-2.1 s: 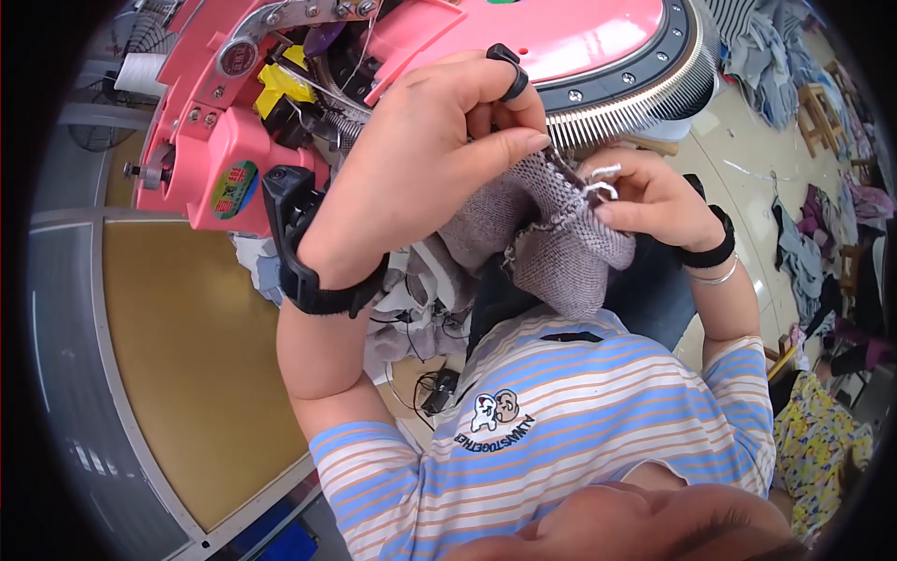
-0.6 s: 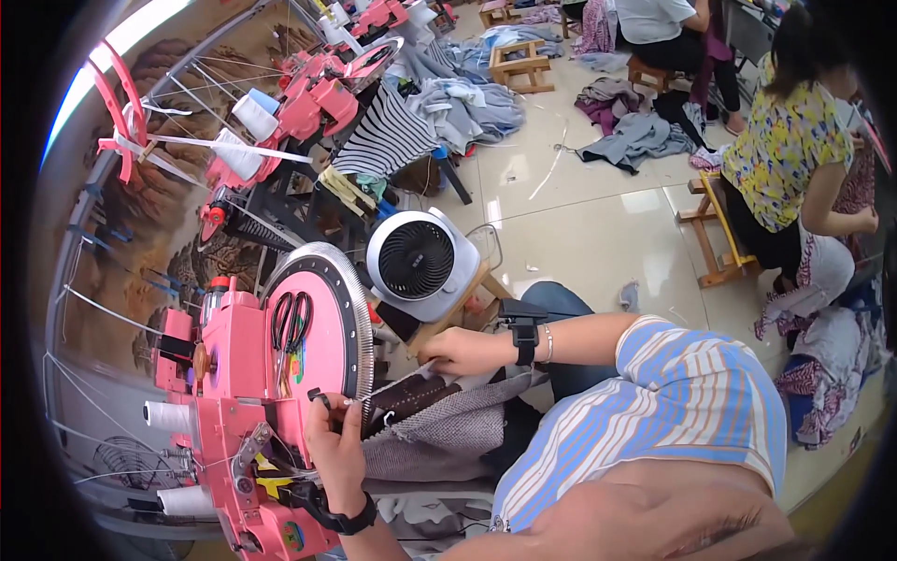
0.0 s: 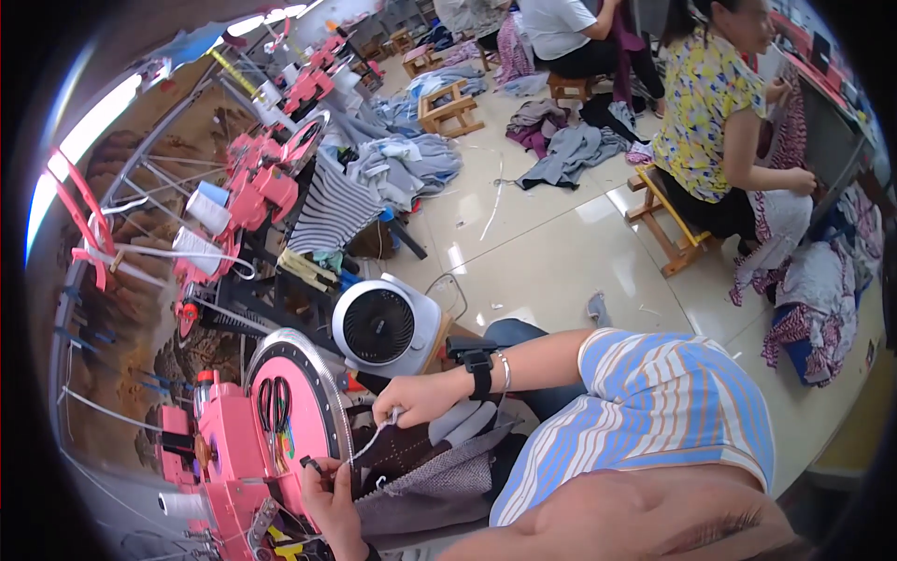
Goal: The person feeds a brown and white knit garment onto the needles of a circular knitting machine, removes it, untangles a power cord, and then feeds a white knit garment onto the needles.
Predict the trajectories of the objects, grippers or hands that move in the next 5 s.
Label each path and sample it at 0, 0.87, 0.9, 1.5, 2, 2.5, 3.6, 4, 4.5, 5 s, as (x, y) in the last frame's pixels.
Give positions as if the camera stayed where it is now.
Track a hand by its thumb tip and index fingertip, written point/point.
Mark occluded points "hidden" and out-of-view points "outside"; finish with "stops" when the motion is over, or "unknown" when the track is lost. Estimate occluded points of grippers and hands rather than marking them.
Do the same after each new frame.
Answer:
brown and white knit garment: (428, 470) (441, 473) (441, 474) (443, 479) (402, 490) (395, 488) (391, 459) (392, 455) (384, 465) (392, 503)
left hand: (343, 469)/(338, 471) (348, 470)/(344, 471) (348, 471)/(345, 471) (345, 461)/(341, 463) (361, 471)/(357, 474) (359, 473)/(352, 476) (354, 445)/(344, 449) (351, 434)/(345, 437) (340, 439)/(333, 439) (363, 524)/(345, 523)
right hand: (403, 424)/(386, 426) (390, 464)/(375, 446) (390, 465)/(375, 448) (378, 474)/(368, 458) (383, 461)/(374, 455) (378, 454)/(377, 450) (372, 427)/(364, 415) (371, 408)/(362, 397) (356, 376)/(347, 366) (407, 495)/(387, 486)

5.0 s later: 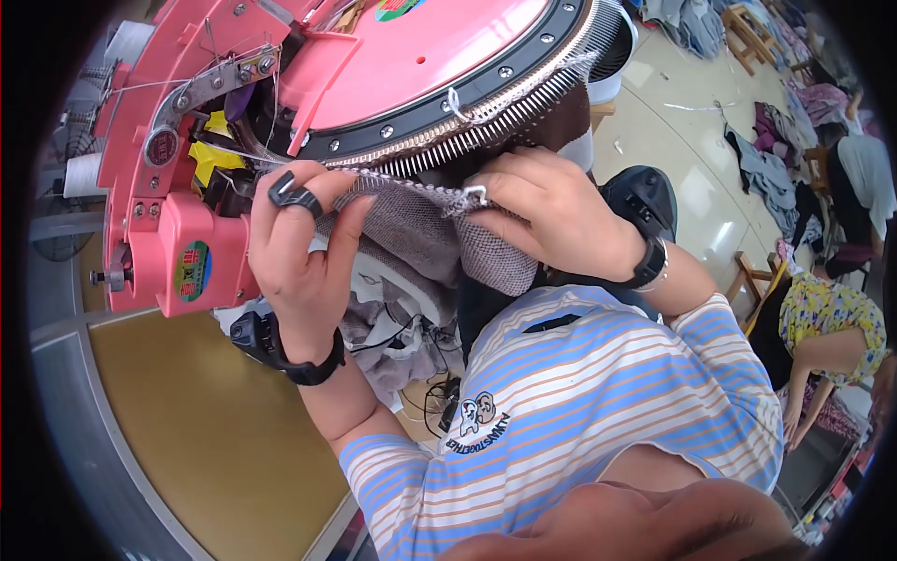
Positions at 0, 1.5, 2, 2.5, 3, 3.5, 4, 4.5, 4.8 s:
brown and white knit garment: (462, 224) (598, 206) (607, 196) (615, 200) (475, 254) (470, 262) (502, 255) (501, 265) (514, 264)
left hand: (372, 212)/(348, 189) (381, 227)/(380, 227) (415, 221)/(400, 210) (448, 234)/(421, 215) (419, 227)/(415, 229) (422, 219)/(423, 222) (460, 229)/(458, 216) (446, 235)/(465, 221) (454, 224)/(461, 205)
right hand: (483, 228)/(476, 190) (492, 279)/(495, 254) (477, 246)/(481, 225) (473, 244)/(480, 225) (508, 236)/(500, 217) (518, 255)/(517, 229) (531, 218)/(536, 206) (511, 217)/(526, 208) (515, 212)/(545, 205)

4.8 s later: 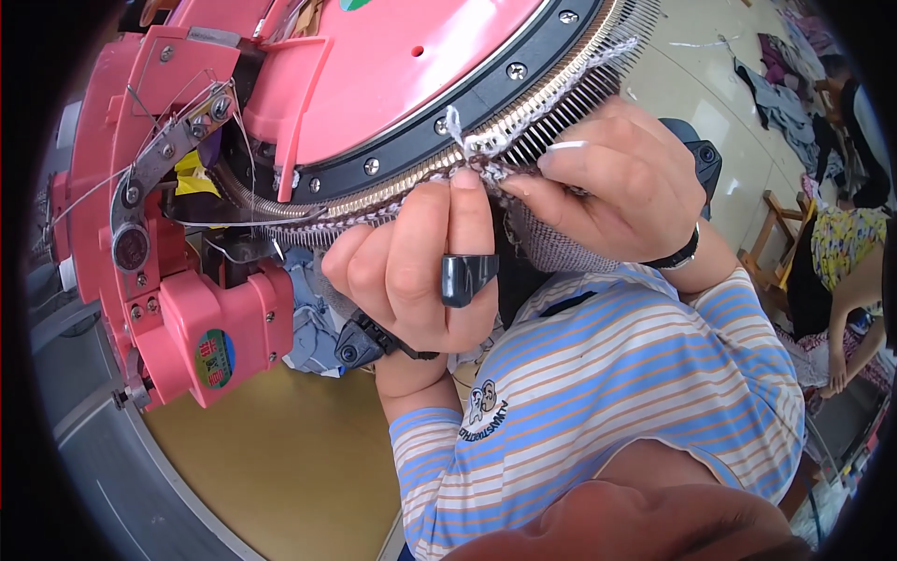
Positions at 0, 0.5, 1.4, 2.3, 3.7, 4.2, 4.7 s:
brown and white knit garment: (533, 224) (539, 230) (522, 228) (540, 225) (541, 199) (523, 221) (490, 191)
left hand: (464, 195)/(465, 173) (469, 208)/(482, 183) (465, 200)/(479, 197) (473, 193)/(504, 190) (493, 182)/(508, 164) (489, 202)/(477, 204) (435, 182)/(450, 164)
right hand: (525, 172)/(552, 157) (560, 236)/(551, 199) (534, 199)/(554, 178) (563, 195)/(582, 154) (638, 176)/(655, 152) (619, 186)/(629, 171) (562, 183)/(581, 156)

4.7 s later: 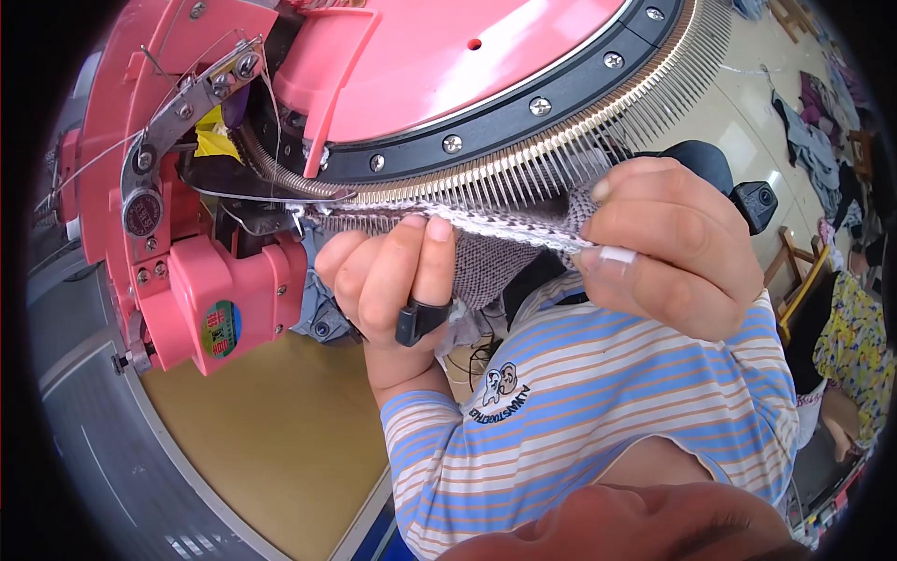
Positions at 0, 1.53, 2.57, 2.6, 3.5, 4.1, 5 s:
brown and white knit garment: (498, 252) (521, 262) (561, 259) (563, 259) (589, 273) (575, 251) (601, 206)
left hand: (439, 219)/(456, 212) (475, 221)/(489, 217) (494, 211)/(516, 211) (493, 208)/(514, 209) (490, 200)/(489, 196) (504, 202)/(510, 201) (546, 229)/(559, 214)
right hand: (582, 254)/(612, 241) (598, 260)/(622, 264) (647, 231)/(673, 229) (653, 222)/(680, 222) (593, 230)/(595, 198) (629, 224)/(648, 212) (654, 213)/(693, 210)

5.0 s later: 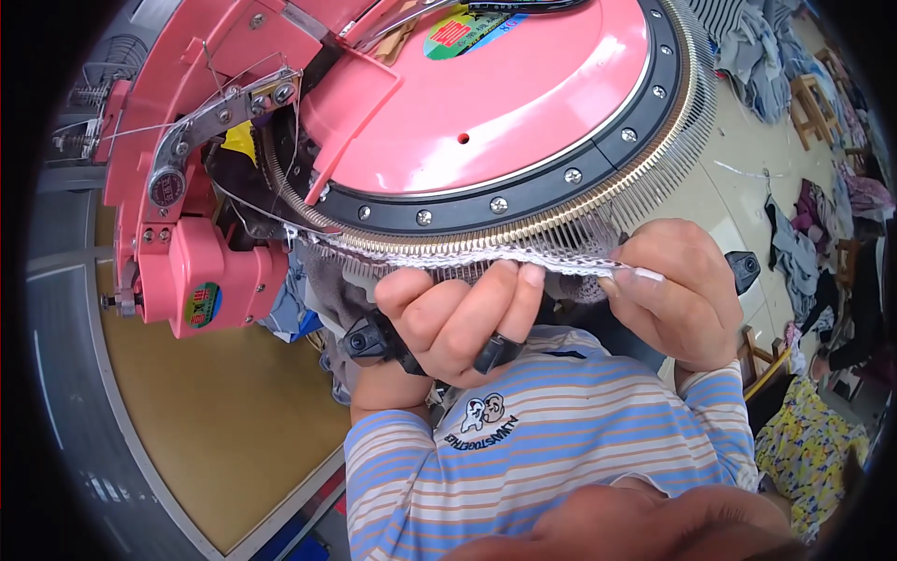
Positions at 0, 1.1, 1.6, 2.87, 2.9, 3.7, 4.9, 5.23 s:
brown and white knit garment: (561, 266) (559, 272) (585, 290) (525, 284) (522, 281) (548, 290) (505, 284) (486, 282)
left hand: (516, 275)/(528, 265) (530, 250)/(550, 249) (529, 249)/(542, 258) (492, 272)/(513, 257) (491, 272)/(511, 257) (483, 270)/(503, 264) (461, 258)/(481, 259) (463, 258)/(469, 227)
right hand: (603, 280)/(626, 281) (576, 277)/(580, 248) (629, 298)/(645, 275) (535, 286)/(553, 267) (530, 288)/(545, 264) (589, 298)/(609, 289) (528, 284)/(529, 264) (527, 259)/(526, 229)

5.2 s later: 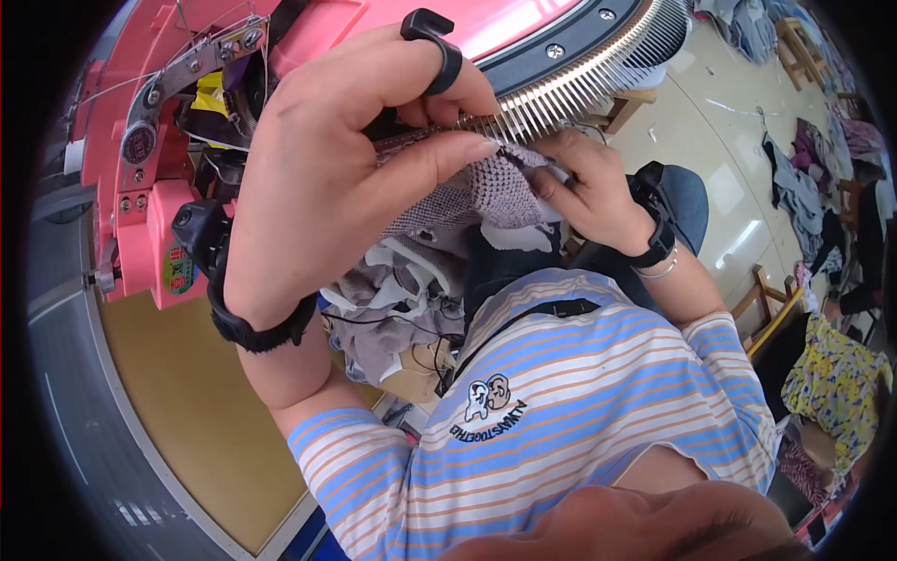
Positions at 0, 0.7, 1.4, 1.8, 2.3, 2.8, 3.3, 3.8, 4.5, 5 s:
brown and white knit garment: (491, 196) (502, 209) (541, 192) (568, 178) (573, 173) (572, 184) (602, 158) (609, 152) (473, 177) (476, 183)
left hand: (461, 154)/(464, 114) (460, 157)/(442, 131) (507, 115)/(494, 101) (535, 83)/(536, 66) (512, 105)/(511, 74) (516, 120)/(510, 106) (549, 77)/(538, 69) (590, 57)/(581, 45) (407, 188)/(359, 167) (418, 181)/(392, 160)
right hand: (532, 177)/(526, 146) (523, 212)/(524, 170) (576, 151)/(593, 130) (617, 129)/(628, 104) (651, 130)/(641, 100) (605, 156)/(606, 129) (632, 118)/(641, 90) (653, 101)/(672, 76) (427, 222)/(428, 214) (522, 198)/(513, 173)

